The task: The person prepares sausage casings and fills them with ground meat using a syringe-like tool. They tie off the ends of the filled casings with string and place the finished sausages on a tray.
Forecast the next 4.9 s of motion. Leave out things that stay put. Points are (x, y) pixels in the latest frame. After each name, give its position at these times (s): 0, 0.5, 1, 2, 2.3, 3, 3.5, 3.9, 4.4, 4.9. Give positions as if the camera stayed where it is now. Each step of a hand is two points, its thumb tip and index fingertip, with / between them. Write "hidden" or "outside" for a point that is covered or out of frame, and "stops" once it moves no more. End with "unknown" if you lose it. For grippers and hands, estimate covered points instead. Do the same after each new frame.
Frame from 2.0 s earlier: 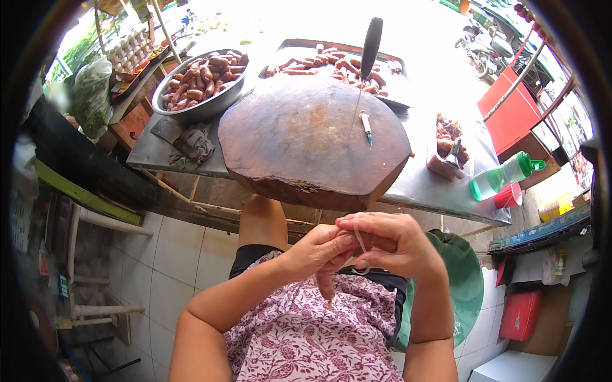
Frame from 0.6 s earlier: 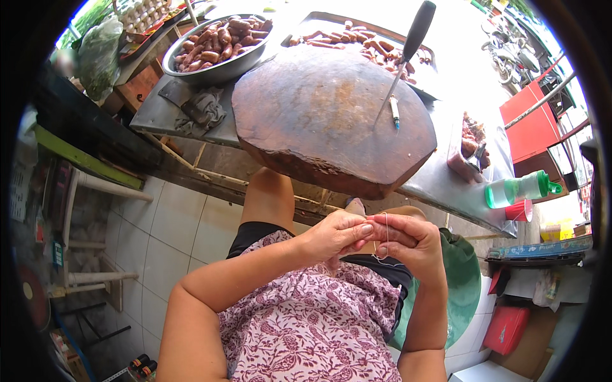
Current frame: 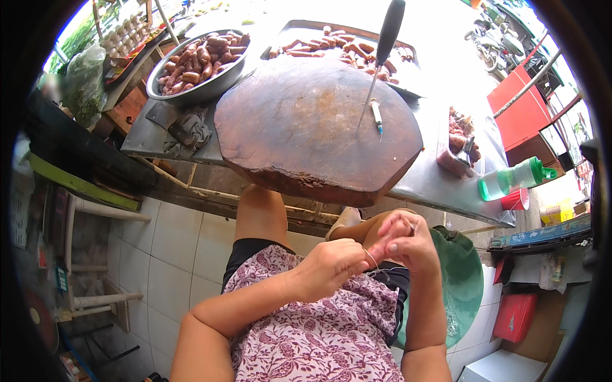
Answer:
linked pair of pink sausages: (369, 255) (344, 229) (354, 242) (355, 205) (360, 185) (332, 132) (314, 115) (295, 109) (296, 118) (296, 118)
thin white string: (373, 260) (377, 241) (407, 239) (389, 184) (374, 180) (383, 166) (394, 129) (399, 194) (363, 203) (380, 226)
left hand: (364, 264)/(357, 261) (343, 236)/(335, 236) (352, 245)/(343, 245) (366, 193)/(354, 212) (364, 177)/(351, 189) (331, 127)/(317, 138) (339, 109)/(332, 112) (296, 110)/(281, 98) (335, 203)/(352, 226) (324, 206)/(347, 215)
right hand: (385, 248)/(379, 230) (402, 265)/(395, 245) (456, 226)/(449, 224) (411, 195)/(409, 169) (372, 187)/(368, 163) (401, 186)/(395, 180) (413, 138)/(409, 138) (403, 194)/(402, 191) (398, 200)/(397, 188) (344, 236)/(342, 234)

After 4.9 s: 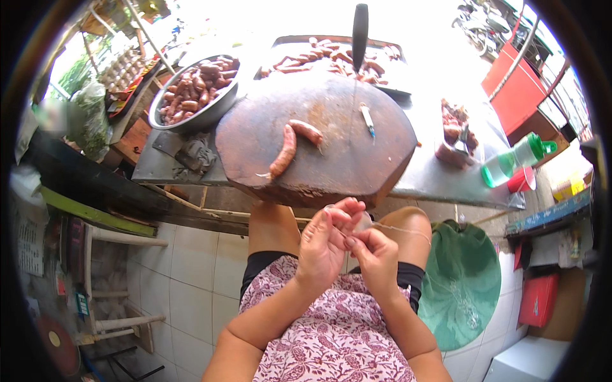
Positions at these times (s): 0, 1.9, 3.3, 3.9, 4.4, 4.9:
linked pair of pink sausages: (290, 133) (290, 133) (347, 206) (345, 240) (355, 267) (356, 267)
thin white string: (381, 226) (357, 238) (366, 243) (394, 238) (403, 228) (401, 227)
left hand: (323, 213)/(345, 219) (355, 248)/(355, 232) (342, 215)/(336, 196) (344, 250)/(353, 227) (349, 278)/(357, 287) (353, 285)/(356, 287)
right hand: (349, 240)/(347, 238) (364, 243)/(366, 242) (346, 252)/(357, 210) (386, 256)/(371, 233) (394, 237)/(386, 216) (396, 231)/(385, 199)

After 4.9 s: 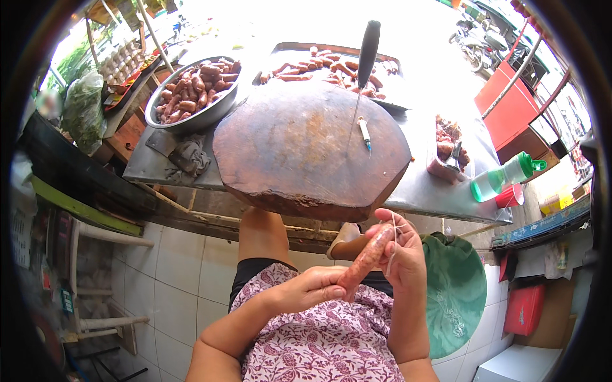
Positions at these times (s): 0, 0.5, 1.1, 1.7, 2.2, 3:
linked pair of pink sausages: (353, 277) (362, 267) (319, 239) (327, 245) (351, 281) (344, 251)
thin white string: (395, 239) (393, 253) (388, 225) (377, 243) (391, 246) (394, 251)
left hand: (348, 294)/(350, 296) (353, 289)/(354, 285) (307, 239)/(309, 269) (324, 242)/(317, 246) (343, 293)/(342, 289) (341, 261)/(343, 259)
right hand: (390, 243)/(379, 212) (393, 256)/(365, 224) (367, 239)/(377, 200) (365, 246)/(367, 237) (388, 262)/(371, 238) (396, 230)/(379, 225)

